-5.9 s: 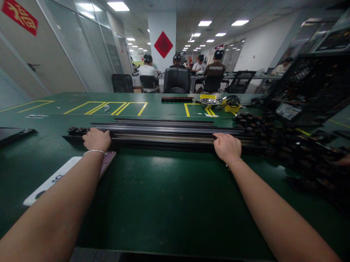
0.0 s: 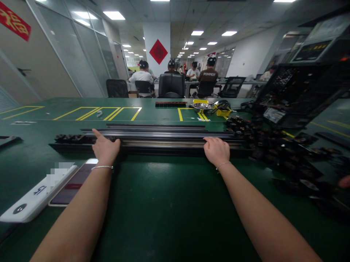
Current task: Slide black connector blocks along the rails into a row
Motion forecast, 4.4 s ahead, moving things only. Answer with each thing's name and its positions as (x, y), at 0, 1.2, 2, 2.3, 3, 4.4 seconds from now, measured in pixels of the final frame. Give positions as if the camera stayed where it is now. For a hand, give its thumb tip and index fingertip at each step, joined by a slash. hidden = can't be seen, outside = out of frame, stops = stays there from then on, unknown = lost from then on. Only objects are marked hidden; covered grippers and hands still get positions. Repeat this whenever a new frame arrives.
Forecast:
black connector block: hidden (121, 139) (124, 139) (125, 139) (128, 139) (132, 139)
left hand: (119, 139)/(92, 130) (128, 139)/(111, 133) (129, 140)/(122, 138) (130, 140)/(124, 138) (133, 139)/(128, 138) (138, 139)/(133, 138)

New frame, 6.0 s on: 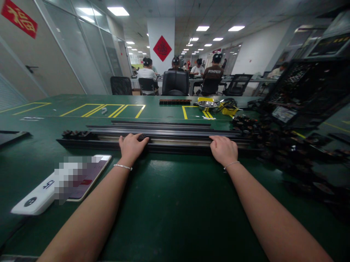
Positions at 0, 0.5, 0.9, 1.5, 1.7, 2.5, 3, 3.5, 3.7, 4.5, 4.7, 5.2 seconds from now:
black connector block: (142, 137) (143, 137) (145, 138) (147, 137) (150, 139) (152, 139) (153, 138) (154, 139) (154, 139) (155, 139) (155, 139) (158, 138)
left hand: (147, 137)/(143, 136) (149, 138)/(144, 136) (150, 138)/(144, 136) (150, 136)/(147, 136) (148, 135)/(147, 138) (145, 135)/(147, 142) (145, 135)/(146, 142) (147, 136)/(147, 144) (148, 137)/(147, 145) (149, 138)/(152, 142) (150, 139)/(152, 141) (153, 141)/(155, 140)
right hand: (214, 142)/(209, 138) (214, 141)/(210, 138) (214, 141)/(209, 138) (214, 142)/(209, 138) (214, 142)/(209, 138) (214, 142)/(209, 138) (214, 142)/(209, 137) (214, 142)/(209, 138) (214, 142)/(209, 138) (176, 150)/(171, 142) (168, 152)/(161, 142) (167, 151)/(161, 143)

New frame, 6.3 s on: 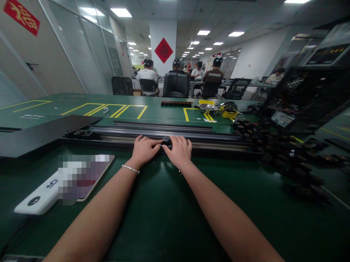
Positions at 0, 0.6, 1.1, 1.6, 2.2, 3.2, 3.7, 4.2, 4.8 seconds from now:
black connector block: (166, 140) (168, 139) (170, 140) (173, 140) (175, 140) (180, 140) (182, 141) (184, 140) (187, 141)
right hand: (165, 144)/(169, 137) (167, 142)/(169, 139) (169, 142)/(171, 139) (171, 142)/(173, 141) (172, 141)/(176, 139) (178, 142)/(180, 140) (180, 142)/(183, 140) (182, 142)/(184, 140) (185, 142)/(187, 140)

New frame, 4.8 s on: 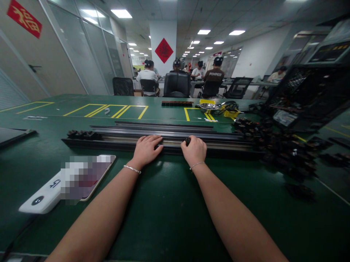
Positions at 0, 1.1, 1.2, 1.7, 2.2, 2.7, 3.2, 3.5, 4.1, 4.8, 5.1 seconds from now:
black connector block: (188, 140) (191, 141) (191, 141) (192, 140) (194, 141) (195, 141) (197, 141) (198, 141) (201, 142) (203, 141) (204, 141)
right hand: (186, 142)/(188, 140) (189, 142)/(191, 141) (189, 142)/(192, 141) (190, 142)/(193, 142) (191, 142)/(194, 142) (192, 142)/(195, 143) (195, 143)/(197, 143) (196, 143)/(199, 142) (198, 143)/(201, 142) stops

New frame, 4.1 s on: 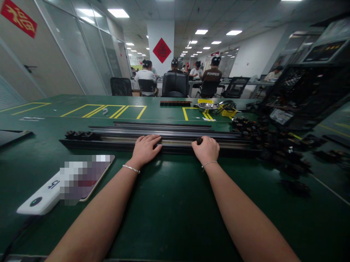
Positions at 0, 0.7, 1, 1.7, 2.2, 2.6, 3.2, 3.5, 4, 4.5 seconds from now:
black connector block: (199, 140) (201, 140) (202, 140) (205, 140) (206, 140) (206, 140) (207, 141) (208, 141) (210, 141) (212, 141)
right hand: (197, 142)/(199, 141) (198, 142)/(202, 141) (199, 142)/(202, 141) (202, 142)/(205, 141) (203, 142)/(206, 141) (203, 142)/(206, 141) (204, 142)/(207, 141) (205, 142)/(208, 141) (207, 143)/(210, 141) (209, 143)/(212, 141)

